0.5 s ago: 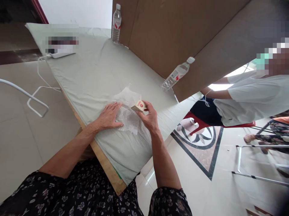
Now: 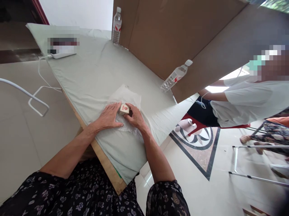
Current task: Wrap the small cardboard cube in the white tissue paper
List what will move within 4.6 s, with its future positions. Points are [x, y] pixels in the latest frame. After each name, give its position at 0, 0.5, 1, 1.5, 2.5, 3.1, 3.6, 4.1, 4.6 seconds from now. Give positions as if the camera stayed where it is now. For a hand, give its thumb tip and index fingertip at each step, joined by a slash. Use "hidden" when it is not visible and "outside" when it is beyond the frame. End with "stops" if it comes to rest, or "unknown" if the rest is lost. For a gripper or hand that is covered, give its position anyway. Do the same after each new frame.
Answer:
left hand: [121, 123]/[122, 102] [121, 123]/[122, 102] [122, 124]/[122, 102] [121, 124]/[122, 101] [121, 124]/[121, 101] [122, 124]/[122, 102] [123, 124]/[123, 102] [123, 122]/[124, 104] [124, 109]/[120, 111]

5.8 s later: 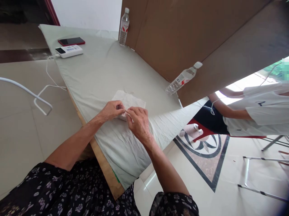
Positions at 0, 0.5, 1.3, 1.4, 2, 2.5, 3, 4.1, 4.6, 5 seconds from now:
white tissue paper: [128, 104] [128, 104] [128, 103] [130, 103] [135, 111] [134, 108] [133, 106] [130, 106] [130, 104] [128, 116]
left hand: [125, 111]/[123, 112] [117, 108]/[117, 106] [114, 108]/[113, 109] [117, 108]/[116, 109] [121, 114]/[123, 118] [126, 115]/[127, 115] [127, 115]/[129, 115] [126, 114]/[129, 107] [126, 114]/[130, 112] [126, 116]/[126, 108]
right hand: [127, 113]/[124, 114] [123, 116]/[122, 115] [122, 116]/[122, 113] [123, 115]/[122, 110] [142, 122]/[146, 118] [134, 115]/[145, 107] [131, 110]/[139, 103] [131, 105]/[134, 103] [129, 103]/[130, 103] [127, 116]/[126, 115]

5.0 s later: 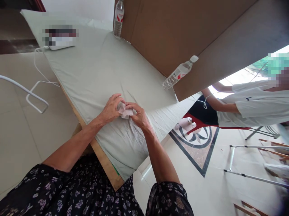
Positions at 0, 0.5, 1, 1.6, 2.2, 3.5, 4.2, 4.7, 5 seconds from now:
small cardboard cube: [127, 112] [122, 109] [122, 110] [122, 112] [121, 111] [123, 110] stops
left hand: [124, 111]/[124, 104] [120, 113]/[123, 104] [124, 113]/[125, 102] [124, 110]/[122, 98] [121, 109]/[120, 96] [121, 106]/[120, 98] [119, 104]/[118, 96] [117, 105]/[117, 106] [121, 108]/[120, 106]
right hand: [126, 111]/[124, 110] [124, 108]/[122, 107] [122, 113]/[126, 104] [122, 114]/[130, 98] [125, 106]/[129, 97] [132, 112]/[130, 107] [134, 108]/[133, 105] [128, 109]/[126, 109] [125, 109]/[124, 110]

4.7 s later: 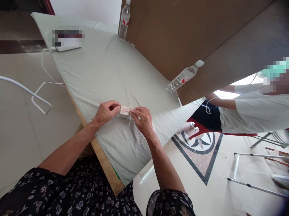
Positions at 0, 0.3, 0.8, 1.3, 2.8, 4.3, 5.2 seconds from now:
small cardboard cube: [125, 111] [126, 111] [124, 111] [124, 111] [126, 111] hidden [126, 117]
left hand: [120, 108]/[120, 108] [124, 111]/[123, 109] [123, 111]/[122, 109] [123, 111]/[122, 109] [123, 111]/[122, 110] [124, 113]/[127, 102] [108, 103]/[107, 105]
right hand: [130, 112]/[128, 112] [128, 111]/[127, 113] [128, 108]/[128, 111] [128, 110]/[127, 110] [131, 101]/[129, 103] [132, 100]/[138, 102] [144, 106]/[145, 104]

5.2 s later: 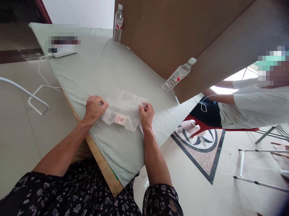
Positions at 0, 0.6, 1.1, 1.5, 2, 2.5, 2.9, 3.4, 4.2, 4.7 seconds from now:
small cardboard cube: [120, 119] [120, 119] [120, 119] [120, 119] [120, 119] [120, 119] [120, 119] [120, 119] [153, 117] [153, 117]
white tissue paper: [124, 110] [128, 112] [124, 109] [120, 117] [122, 115] [123, 116] [124, 114] stops
left hand: [105, 104]/[104, 107] [116, 109]/[121, 107] [114, 104]/[108, 114] [111, 119]/[109, 114] [112, 122]/[111, 114] [115, 124]/[117, 112] [118, 125]/[118, 111] [117, 122]/[118, 109] [117, 124]/[116, 110] [118, 121]/[120, 108]
right hand: [140, 106]/[141, 104] [143, 105]/[142, 103] [131, 117]/[128, 111] [126, 132]/[123, 129] [144, 106]/[147, 97] [139, 107]/[143, 97] [134, 104]/[135, 95] [137, 100]/[138, 92] [152, 118]/[158, 111] [120, 117]/[121, 108]

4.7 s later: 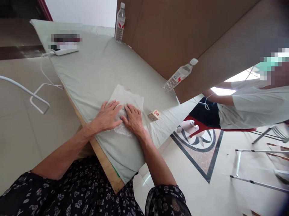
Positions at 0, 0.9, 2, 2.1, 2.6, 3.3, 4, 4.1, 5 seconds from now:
small cardboard cube: [154, 116] [149, 112] [124, 112] [124, 112] [124, 112] [125, 114] hidden hidden hidden
white tissue paper: [126, 107] [128, 114] [124, 116] [124, 116] [126, 108] [129, 106] [128, 105] [126, 105] [129, 104]
left hand: [120, 120]/[121, 107] [119, 123]/[119, 103] [115, 123]/[115, 104] [111, 130]/[114, 111] [117, 118]/[118, 117] [123, 112]/[120, 112] [118, 111]/[117, 108] [114, 109]/[114, 106] [116, 107]/[112, 109]
right hand: [121, 115]/[123, 107] [145, 116]/[150, 109] [126, 122]/[129, 109] [125, 132]/[127, 118] [131, 118]/[130, 119] [128, 111]/[130, 113] [122, 119]/[119, 115] [121, 118]/[119, 114] [120, 116]/[119, 113]

